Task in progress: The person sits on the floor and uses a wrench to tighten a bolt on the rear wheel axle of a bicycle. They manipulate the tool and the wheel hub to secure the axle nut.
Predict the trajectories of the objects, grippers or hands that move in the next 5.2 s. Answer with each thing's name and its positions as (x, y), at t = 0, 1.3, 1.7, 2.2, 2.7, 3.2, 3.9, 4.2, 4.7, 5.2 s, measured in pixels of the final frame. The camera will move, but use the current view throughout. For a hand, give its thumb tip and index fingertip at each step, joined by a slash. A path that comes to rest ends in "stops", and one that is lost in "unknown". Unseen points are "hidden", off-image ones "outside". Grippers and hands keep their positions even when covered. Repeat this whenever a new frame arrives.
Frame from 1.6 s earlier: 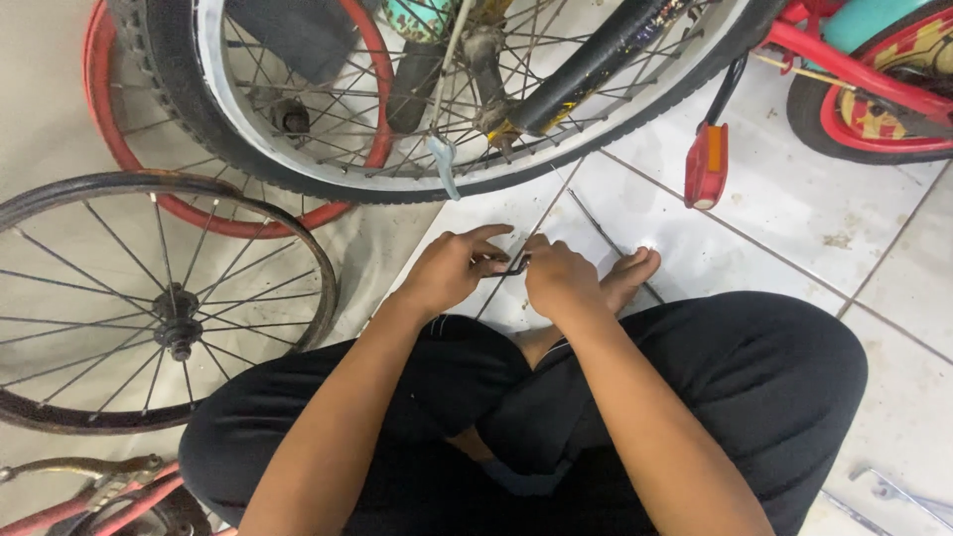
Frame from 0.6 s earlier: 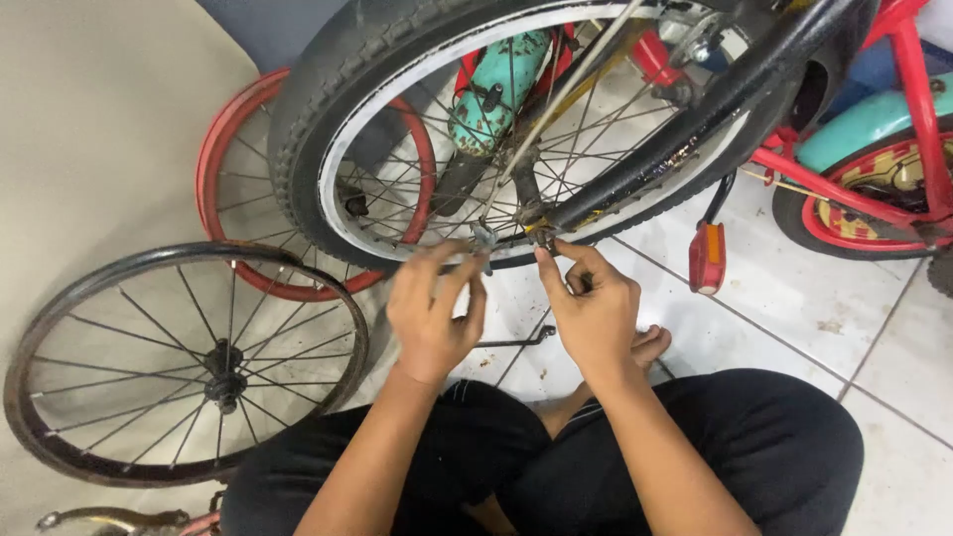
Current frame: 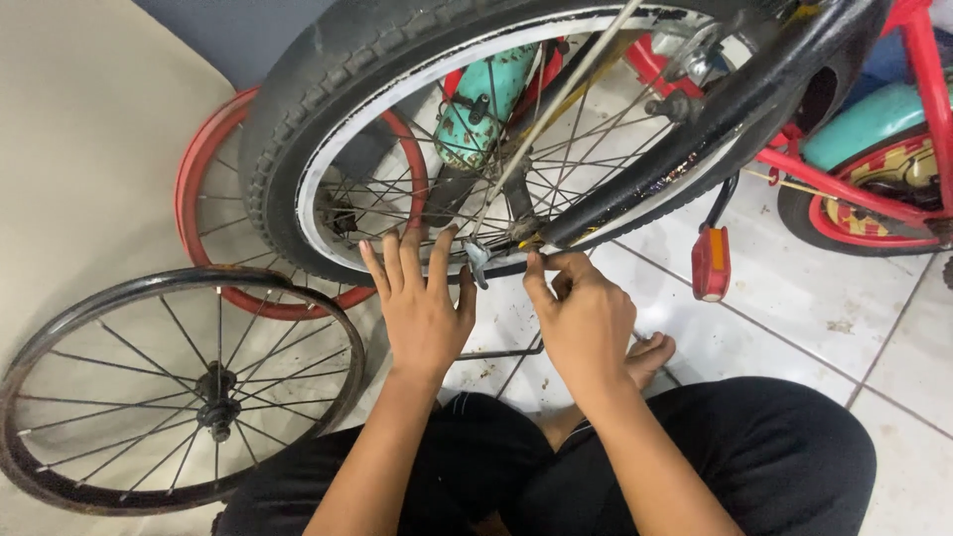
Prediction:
right hand: (536, 261)/(546, 276) (547, 258)/(530, 276) (549, 253)/(514, 270) (550, 263)/(516, 275) (545, 293)/(520, 281) (550, 294)/(525, 284) (543, 255)/(517, 276) (542, 255)/(522, 282) (545, 258)/(526, 282) (543, 260)/(533, 282)

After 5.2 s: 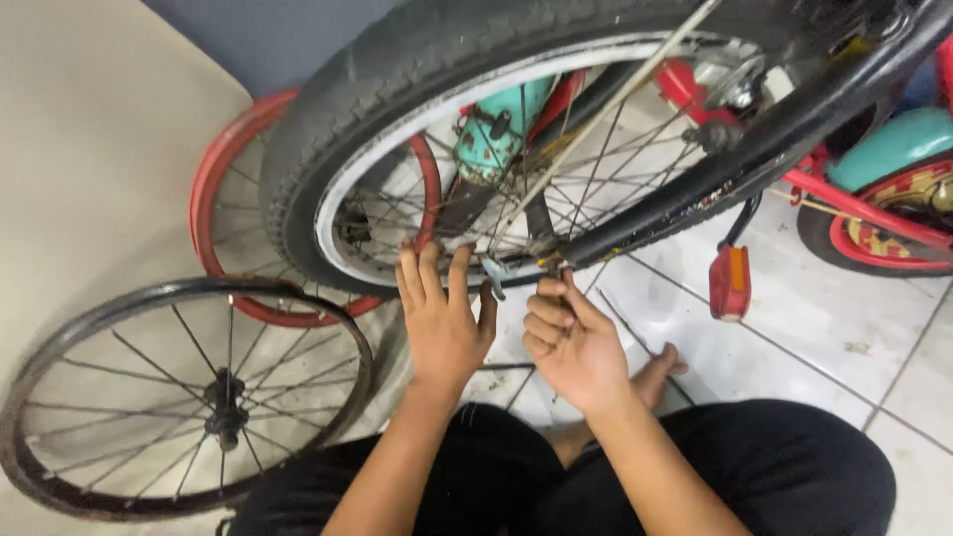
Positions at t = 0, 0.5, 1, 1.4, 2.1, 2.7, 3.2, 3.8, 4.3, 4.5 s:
dark offset ring wrench: (496, 366) (496, 366) (496, 366) (496, 366) (496, 366) (494, 362) (501, 357) (508, 357) (509, 347) (511, 349)
left hand: (479, 288)/(467, 248) (480, 285)/(468, 246) (480, 285)/(468, 248) (482, 286)/(469, 249) (483, 292)/(464, 258) (514, 367)/(518, 355) (517, 353)/(525, 335) (543, 332)/(544, 328) (548, 320)/(551, 321) (558, 316)/(562, 320)
right hand: (566, 271)/(555, 294) (570, 269)/(562, 295) (566, 273)/(553, 293) (561, 269)/(545, 300) (551, 297)/(541, 318) (561, 391)/(562, 362) (571, 382)/(570, 361) (553, 312)/(571, 276) (560, 300)/(574, 277) (564, 297)/(580, 273)

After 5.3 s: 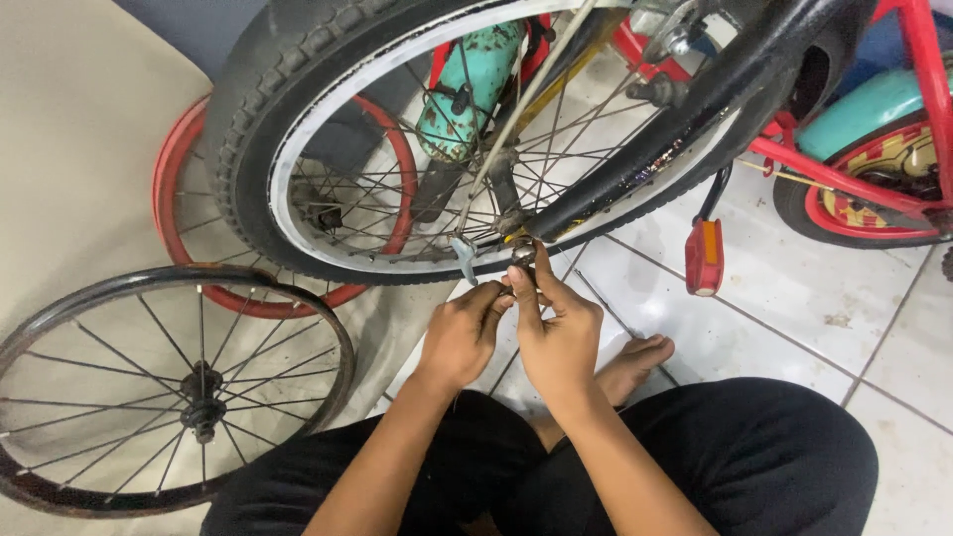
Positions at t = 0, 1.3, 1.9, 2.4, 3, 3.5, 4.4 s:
dark offset ring wrench: (476, 316) (489, 314) (485, 315) (412, 311) (507, 311) (508, 313) (416, 315)
left hand: (509, 294)/(507, 309) (509, 304)/(513, 302) (518, 291)/(527, 301) (464, 298)/(443, 300) (515, 311)/(519, 314) (522, 320)/(529, 330) (459, 302)/(439, 298)
right hand: (516, 274)/(532, 247) (521, 271)/(542, 262) (510, 257)/(539, 251) (520, 257)/(512, 282) (515, 268)/(535, 261) (514, 262)/(532, 260) (520, 258)/(501, 268)

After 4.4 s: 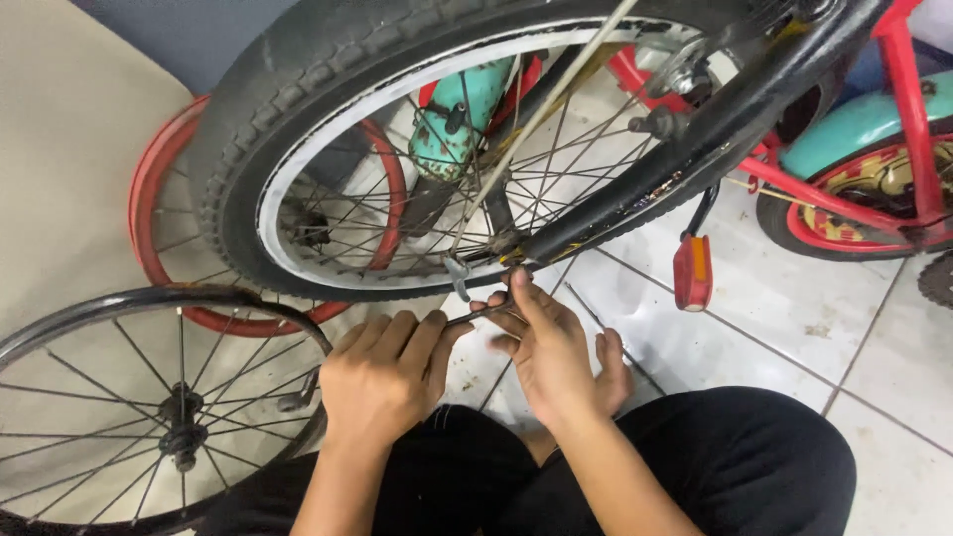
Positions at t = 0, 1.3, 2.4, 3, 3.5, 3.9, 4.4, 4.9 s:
dark offset ring wrench: (414, 337) (475, 344) (475, 345) (492, 325) (417, 324) (500, 326) (513, 325) (522, 324)
left hand: (458, 322)/(437, 318) (537, 320)/(543, 327) (495, 343)/(495, 338) (518, 307)/(525, 314) (461, 319)/(438, 320) (518, 322)/(519, 337) (529, 331)/(536, 351) (545, 325)/(549, 337)
right hand: (518, 275)/(498, 284) (515, 280)/(539, 265) (508, 302)/(524, 299) (512, 276)/(531, 276) (506, 278)/(503, 294) (514, 281)/(539, 282) (504, 281)/(540, 283) (513, 276)/(541, 273)

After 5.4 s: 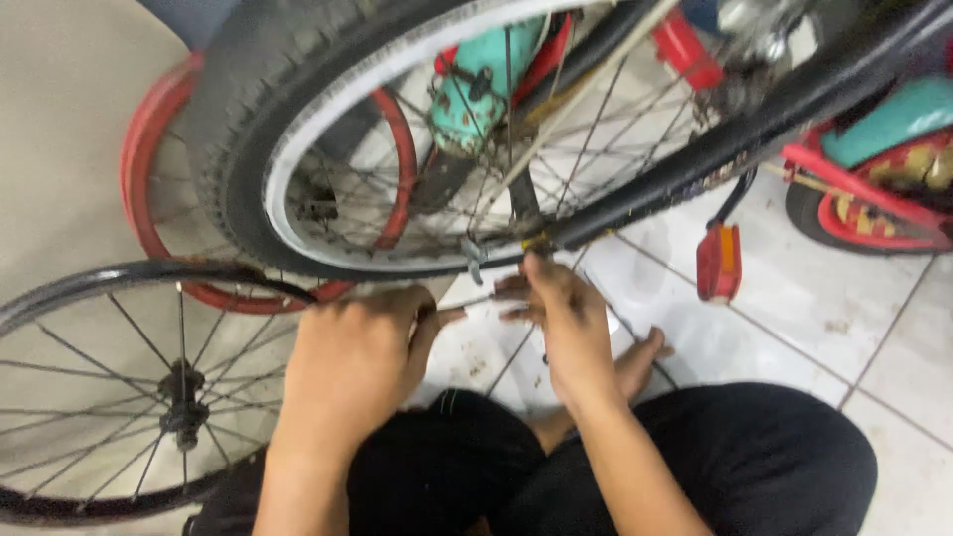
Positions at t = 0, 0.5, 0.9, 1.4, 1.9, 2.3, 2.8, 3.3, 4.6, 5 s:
dark offset ring wrench: (417, 313) (536, 319) (532, 309) (524, 312) (451, 335) (520, 318) (522, 315) (463, 335) (461, 335) (502, 322)
left hand: (455, 312)/(417, 323) (538, 319)/(547, 327) (541, 307)/(556, 306) (527, 294)/(546, 307) (486, 339)/(458, 345) (542, 322)/(546, 335) (533, 323)/(538, 336) (498, 336)/(485, 331) (490, 334)/(477, 332) (531, 309)/(530, 327)
right hand: (530, 259)/(518, 276) (534, 277)/(561, 289) (527, 272)/(560, 285) (525, 270)/(548, 276) (526, 287)/(530, 306) (533, 273)/(559, 280) (529, 268)/(555, 278) (546, 260)/(526, 272) (564, 259)/(550, 278) (527, 291)/(545, 275)

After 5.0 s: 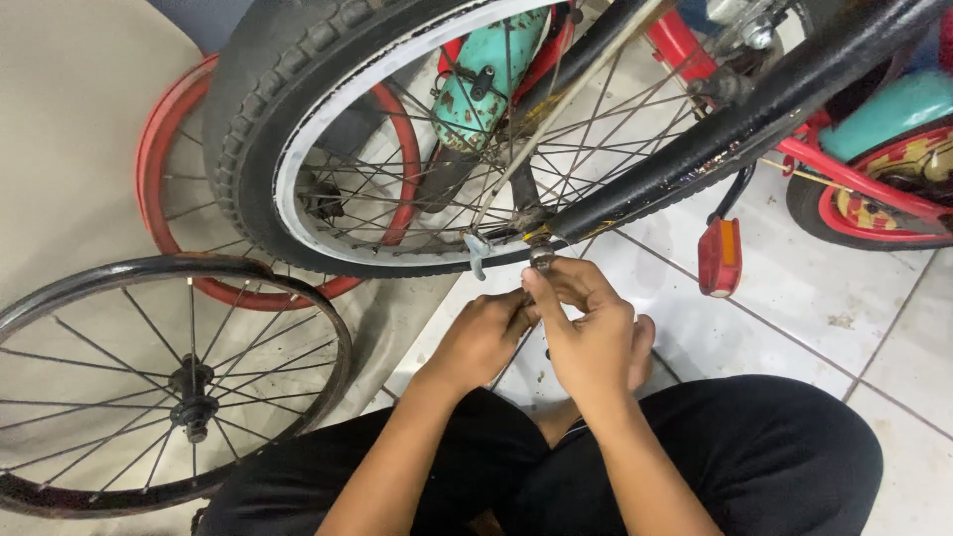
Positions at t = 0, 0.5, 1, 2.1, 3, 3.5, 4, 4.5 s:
dark offset ring wrench: (502, 316) (498, 303) (440, 330) (519, 308) (521, 305) (518, 298) (499, 291) (431, 307)
left hand: (531, 304)/(530, 322) (532, 290)/(531, 307) (459, 332)/(436, 338) (503, 284)/(531, 243) (500, 276)/(514, 241) (498, 265)/(532, 235) (498, 259)/(531, 230) (498, 262)/(528, 240)
right hand: (525, 283)/(543, 268) (532, 262)/(544, 252) (528, 282)/(513, 269) (529, 265)/(547, 256) (542, 259)/(520, 285) (541, 258)/(516, 295) (546, 257)/(520, 290) (549, 265)/(535, 282)

